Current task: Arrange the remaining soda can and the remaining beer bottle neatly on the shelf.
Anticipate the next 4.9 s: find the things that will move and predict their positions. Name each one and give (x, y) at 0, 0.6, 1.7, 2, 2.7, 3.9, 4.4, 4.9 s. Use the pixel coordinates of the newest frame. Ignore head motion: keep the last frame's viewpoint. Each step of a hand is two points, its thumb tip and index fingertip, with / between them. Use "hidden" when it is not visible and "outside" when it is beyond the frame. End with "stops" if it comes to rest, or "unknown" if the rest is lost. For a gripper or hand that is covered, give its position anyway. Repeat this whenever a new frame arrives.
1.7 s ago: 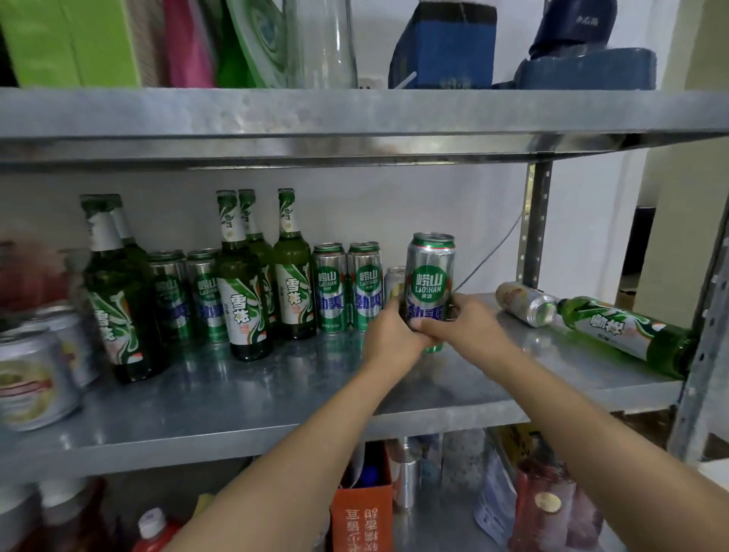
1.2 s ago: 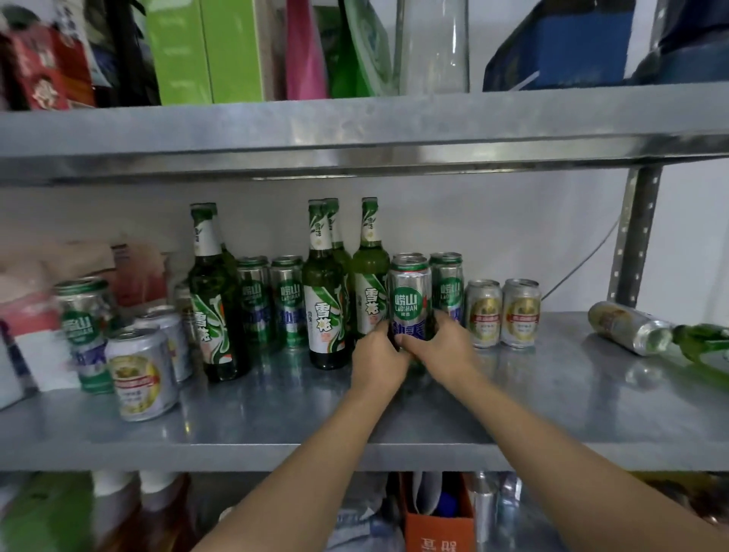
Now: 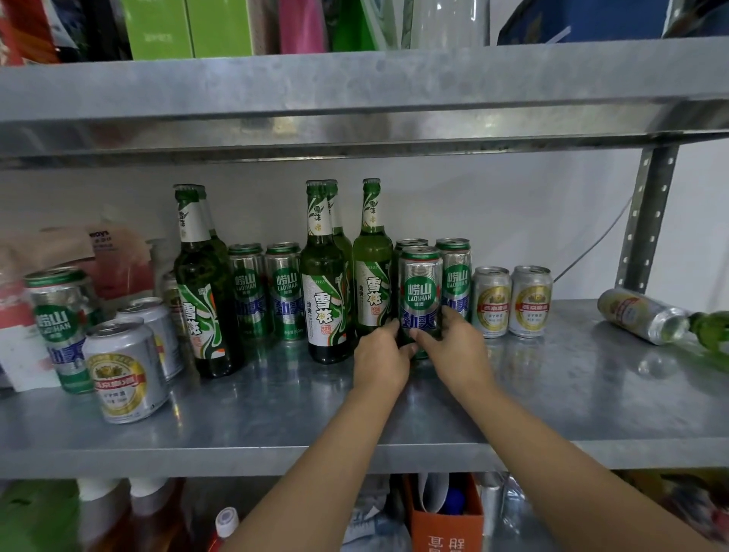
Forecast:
short white and gold can: (125, 371) (125, 371) (142, 361) (192, 349) (506, 325) (508, 320) (507, 319) (513, 318)
left hand: (415, 343)/(405, 327) (403, 357)/(393, 330) (130, 387)/(109, 353) (194, 377)/(167, 340) (518, 354)/(477, 309) (506, 333)/(487, 311) (506, 331)/(486, 307) (521, 333)/(493, 307)
right hand: (412, 328)/(430, 311) (411, 311)/(433, 299) (96, 380)/(147, 346) (150, 367)/(200, 327) (489, 339)/(510, 313) (504, 330)/(511, 307) (504, 329)/(512, 307) (511, 330)/(519, 309)

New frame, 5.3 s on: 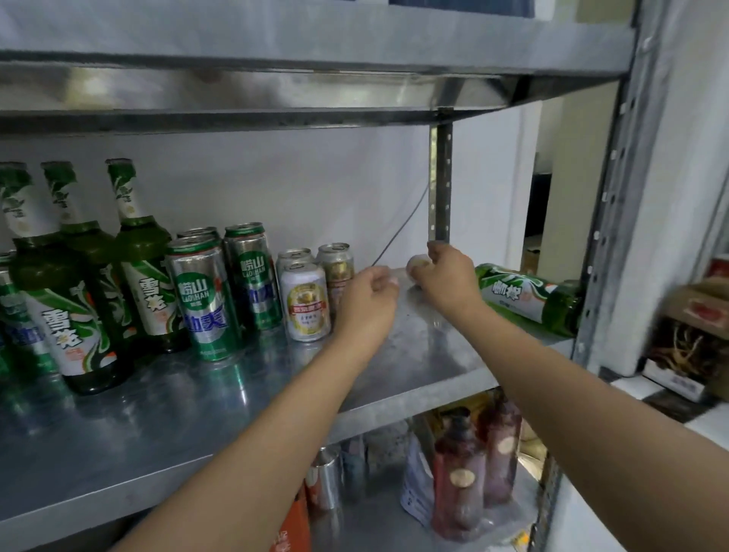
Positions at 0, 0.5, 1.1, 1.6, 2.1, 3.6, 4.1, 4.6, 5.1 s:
short white and gold can: (419, 270) (414, 273) (405, 266) (385, 283) (368, 289) (355, 295) stops
left hand: (393, 278)/(390, 267) (390, 283)/(389, 277) (403, 244)/(412, 257) (414, 267)/(386, 243) (373, 274)/(338, 240) (318, 320)/(288, 300) (320, 323)/(289, 299) (324, 322)/(289, 297) (326, 323)/(287, 295)
right hand: (414, 266)/(417, 260) (413, 280)/(425, 276) (413, 275)/(405, 273) (372, 306)/(382, 279) (354, 307)/(373, 281) (346, 315)/(362, 286) (344, 315)/(370, 274) (347, 314)/(360, 281) (347, 315)/(361, 282)

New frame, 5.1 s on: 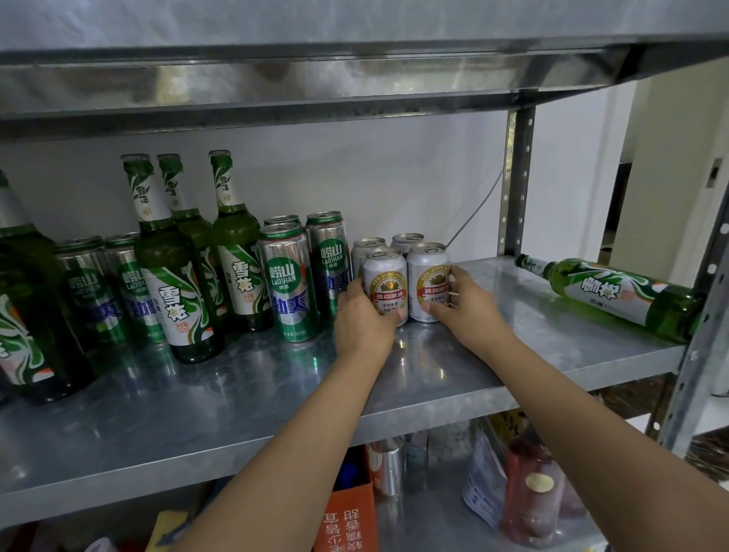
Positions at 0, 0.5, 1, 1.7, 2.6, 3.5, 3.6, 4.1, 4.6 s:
green Snow beer bottle: (611, 294) (611, 294) (592, 287) (549, 230) (263, 284) (219, 288) (220, 286) (225, 274) (228, 266)
left hand: (402, 310)/(364, 281) (510, 286)/(507, 268) (546, 305)/(543, 291) (561, 238)/(552, 248) (294, 302)/(270, 276) (195, 299)/(179, 275) (161, 294)/(137, 274) (202, 314)/(159, 293) (211, 329)/(174, 311)
right hand: (423, 304)/(437, 271) (528, 262)/(545, 226) (590, 297)/(606, 277) (550, 253)/(555, 230) (259, 357)/(290, 296) (218, 355)/(261, 321) (217, 357)/(259, 328) (220, 334)/(259, 316) (233, 322)/(256, 308)

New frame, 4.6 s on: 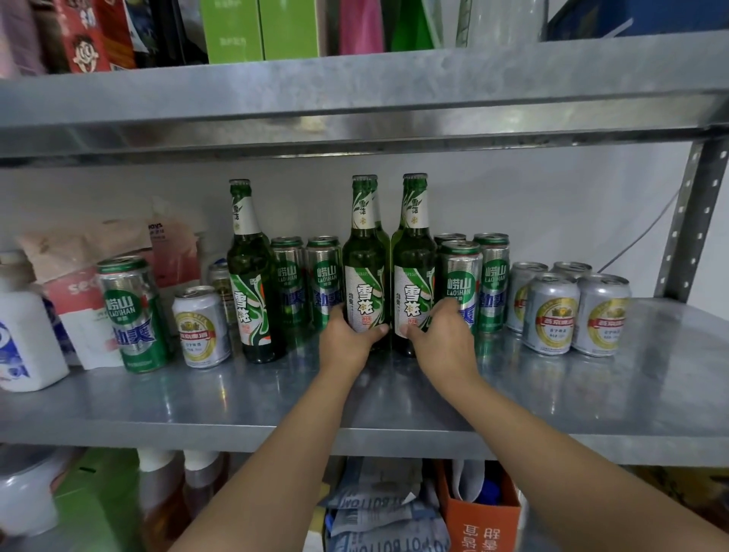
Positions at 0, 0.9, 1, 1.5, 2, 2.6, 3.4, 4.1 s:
green Snow beer bottle: (413, 274) (413, 272) (413, 273) (399, 268) stops
green Snow beer bottle: (253, 281) (253, 281) (253, 281) (253, 281) (254, 279) (293, 281) (419, 292) (420, 291)
left hand: (387, 327)/(352, 306) (396, 326)/(351, 303) (395, 326)/(351, 304) (246, 318)/(250, 292) (233, 320)/(222, 293) (320, 327)/(297, 305) (450, 330)/(416, 313) (432, 357)/(404, 328)
right hand: (409, 324)/(431, 314) (405, 323)/(426, 315) (404, 321)/(421, 314) (293, 327)/(304, 310) (242, 322)/(282, 296) (287, 351)/(309, 310) (410, 361)/(422, 314) (411, 368)/(423, 325)

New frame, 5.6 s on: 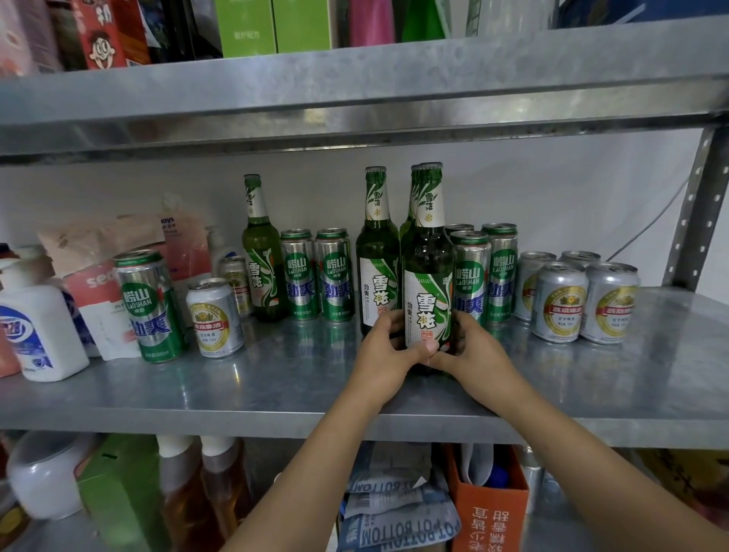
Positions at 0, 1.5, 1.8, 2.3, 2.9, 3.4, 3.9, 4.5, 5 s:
tall green Laoshan can: (335, 274) (335, 267) (333, 269) (307, 307) (462, 302) (557, 297) (526, 301) (513, 294) (510, 290)
left hand: (435, 342)/(413, 309) (317, 290)/(320, 282) (313, 296)/(319, 286) (300, 346)/(300, 339) (453, 363)/(451, 354) (548, 342)/(534, 327) (524, 348)/(512, 313) (508, 344)/(491, 307) (497, 352)/(491, 316)
right hand: (419, 358)/(436, 313) (336, 260)/(357, 270) (330, 263)/(351, 278) (282, 324)/(323, 315) (423, 331)/(472, 320) (526, 317)/(567, 318) (513, 335)/(535, 328) (506, 321)/(532, 334) (508, 317)/(531, 316)

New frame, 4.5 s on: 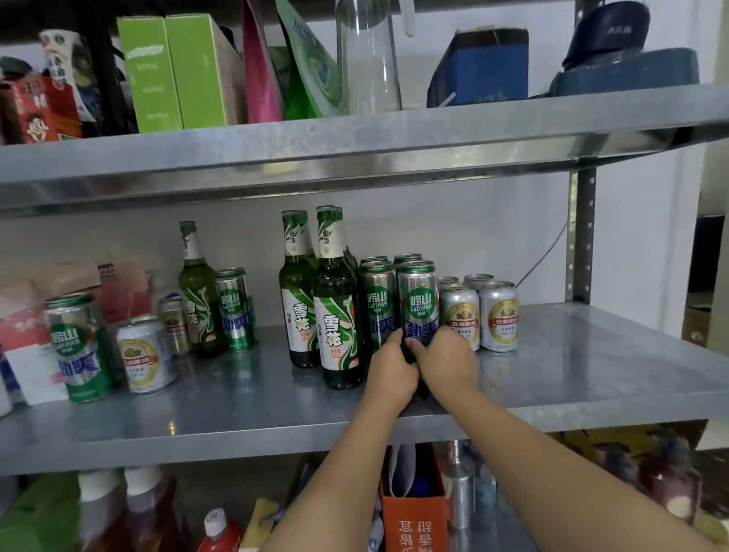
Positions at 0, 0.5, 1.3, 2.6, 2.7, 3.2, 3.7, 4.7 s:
tall green Laoshan can: (236, 308) (236, 308) (236, 308) (236, 308) (236, 308) (236, 308) (236, 310) (378, 287)
left hand: (413, 357)/(400, 326) (406, 366)/(403, 334) (404, 372)/(398, 331) (252, 348)/(249, 311) (218, 359)/(218, 326) (208, 355)/(218, 339) (222, 369)/(213, 348) (391, 349)/(360, 315)
right hand: (410, 337)/(432, 346) (412, 333)/(430, 331) (421, 339)/(418, 346) (235, 313)/(226, 305) (201, 329)/(194, 320) (219, 319)/(249, 305) (217, 324)/(244, 307) (347, 311)/(384, 286)

